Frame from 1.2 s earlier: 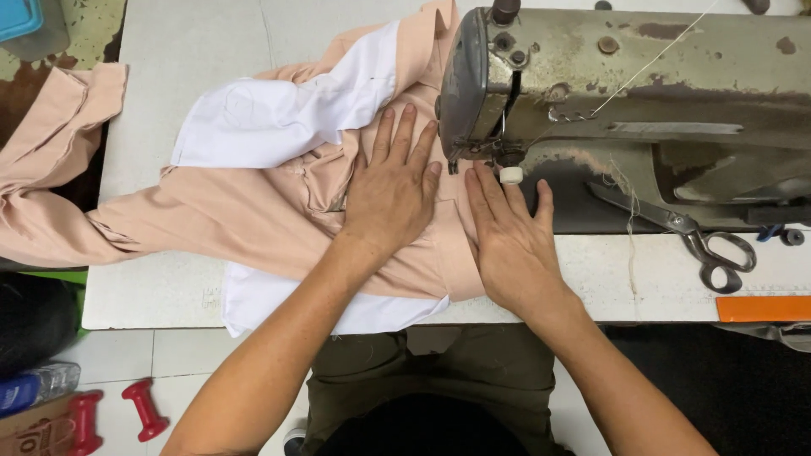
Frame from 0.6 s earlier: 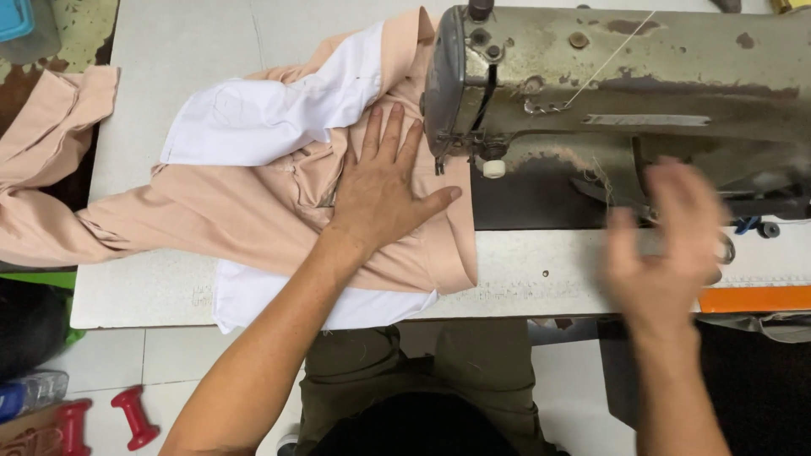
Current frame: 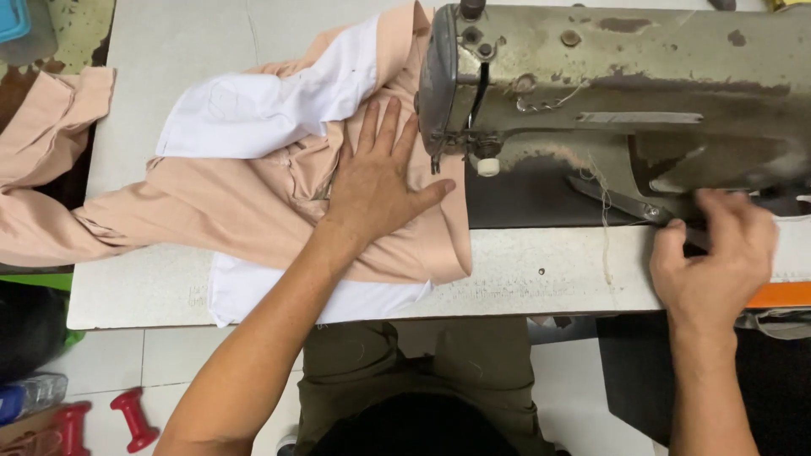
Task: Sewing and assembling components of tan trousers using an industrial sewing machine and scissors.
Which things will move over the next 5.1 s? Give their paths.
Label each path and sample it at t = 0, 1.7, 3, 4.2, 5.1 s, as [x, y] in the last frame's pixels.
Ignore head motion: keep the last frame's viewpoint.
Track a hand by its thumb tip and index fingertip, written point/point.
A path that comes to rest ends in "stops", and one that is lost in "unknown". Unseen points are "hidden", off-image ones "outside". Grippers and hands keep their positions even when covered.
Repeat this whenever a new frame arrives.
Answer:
tan trousers with white pocket lining: [291, 190] [263, 236] [335, 244] [330, 243] [339, 259]
left hand: [454, 181]/[415, 112] [385, 288]/[378, 288] [421, 336]/[374, 333] [439, 293]/[453, 287] [432, 253]/[424, 205]
right hand: [685, 226]/[702, 193] outside/[771, 145] [437, 257]/[429, 227] [457, 270]/[437, 246] [442, 193]/[452, 175]

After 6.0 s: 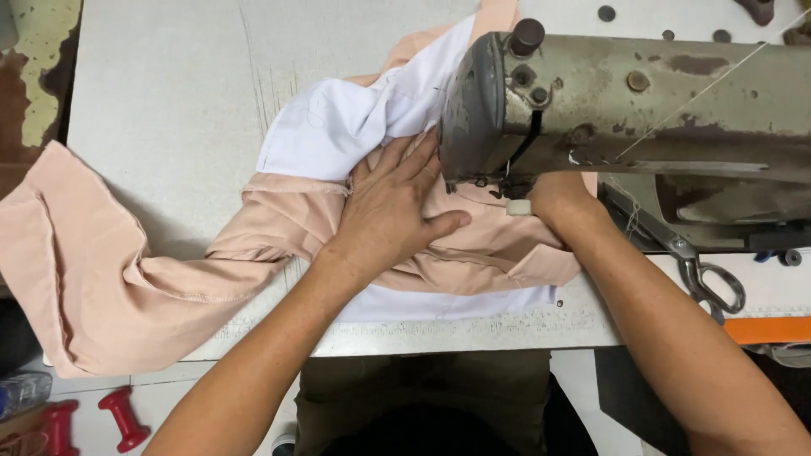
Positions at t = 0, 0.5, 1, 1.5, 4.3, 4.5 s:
tan trousers with white pocket lining: [336, 228] [333, 224] [333, 224] [334, 225] [334, 216] [327, 208]
left hand: [459, 223]/[442, 155] [460, 216]/[444, 145] [469, 212]/[442, 151] [469, 213]/[442, 148] [449, 201]/[431, 176] [431, 199]/[421, 183]
right hand: [529, 194]/[534, 197] [526, 202]/[540, 199] [736, 248]/[757, 228] [740, 262]/[745, 233] unknown

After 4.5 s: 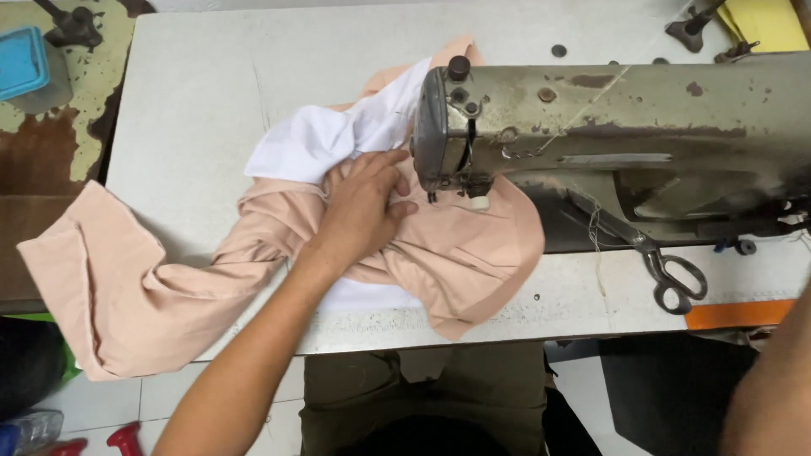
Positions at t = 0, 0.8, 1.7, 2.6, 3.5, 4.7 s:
tan trousers with white pocket lining: [323, 222] [257, 190] [273, 263] [271, 233] [276, 220] [285, 198]
left hand: [414, 210]/[404, 197] [330, 177]/[333, 166] [330, 360]/[329, 324] [397, 296]/[392, 291] [428, 224]/[420, 189] [451, 229]/[415, 153]
right hand: outside/[754, 182] [418, 279]/[422, 236] [446, 344]/[432, 319] [418, 367]/[408, 268] [430, 275]/[438, 221] [588, 237]/[608, 202]

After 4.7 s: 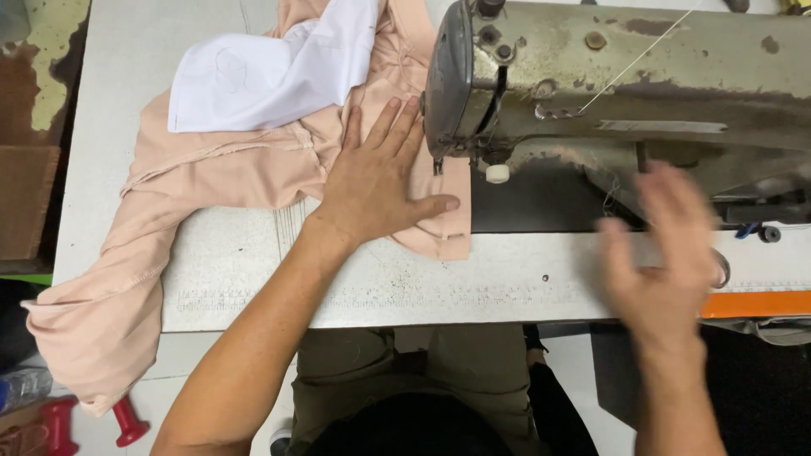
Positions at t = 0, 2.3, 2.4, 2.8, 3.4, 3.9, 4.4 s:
tan trousers with white pocket lining: [279, 158] [273, 148] [263, 144] [199, 181] [175, 192] [218, 267] outside
left hand: [460, 203]/[425, 116] [432, 122]/[415, 69] [424, 126]/[406, 74] [320, 146]/[311, 141] [291, 160]/[287, 157] [254, 276]/[236, 259] outside

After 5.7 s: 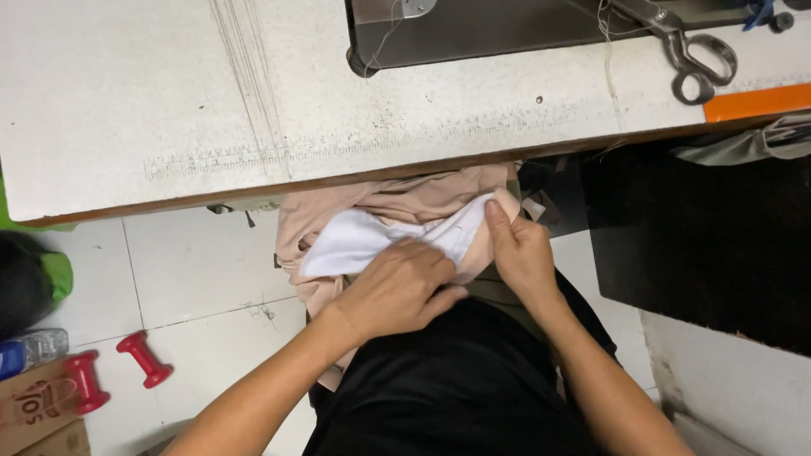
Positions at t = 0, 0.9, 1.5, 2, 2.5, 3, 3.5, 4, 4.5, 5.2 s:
tan trousers with white pocket lining: [393, 241] [258, 224] [422, 211] [443, 223] [442, 239] [455, 238] [527, 280] [427, 262] [429, 252] [447, 254]
left hand: [459, 293]/[445, 285] outside [520, 240]/[540, 213] [553, 221]/[549, 195] [519, 263]/[546, 229] [435, 289]/[478, 287] [549, 283]/[543, 290] [465, 281]/[411, 308] [448, 250]/[424, 267] [500, 167]/[481, 178]
right hand: [496, 208]/[494, 251] outside [616, 166]/[592, 148] [601, 194]/[589, 175] [580, 177]/[571, 184] [622, 189]/[613, 198] [621, 247]/[607, 249] [526, 257]/[527, 259] [553, 288]/[541, 307] [549, 227]/[533, 229]

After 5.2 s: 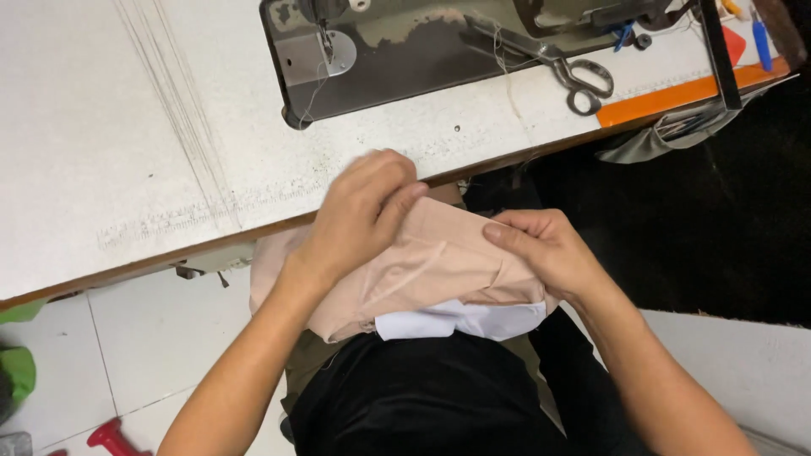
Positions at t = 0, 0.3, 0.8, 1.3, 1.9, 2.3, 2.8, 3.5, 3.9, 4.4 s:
tan trousers with white pocket lining: [399, 272] [399, 262] [394, 270] [389, 272] [393, 272] [394, 271] [386, 277] [378, 299] [358, 342] [369, 256]
left hand: [426, 187]/[414, 199] [466, 312]/[450, 311] [439, 256]/[433, 252] [435, 250]/[439, 239] [436, 238]/[437, 234] [450, 256]/[444, 254] [446, 287]/[431, 288] [468, 285]/[458, 292] [154, 455]/[200, 418] [322, 158]/[316, 191]
right hand: [489, 235]/[477, 238] [496, 214]/[487, 218] [488, 228]/[484, 233] [467, 229]/[455, 224] [482, 230]/[469, 225] [478, 238]/[468, 232] [463, 272]/[450, 274] [481, 310]/[454, 308] [567, 272]/[543, 261] [506, 148]/[498, 164]

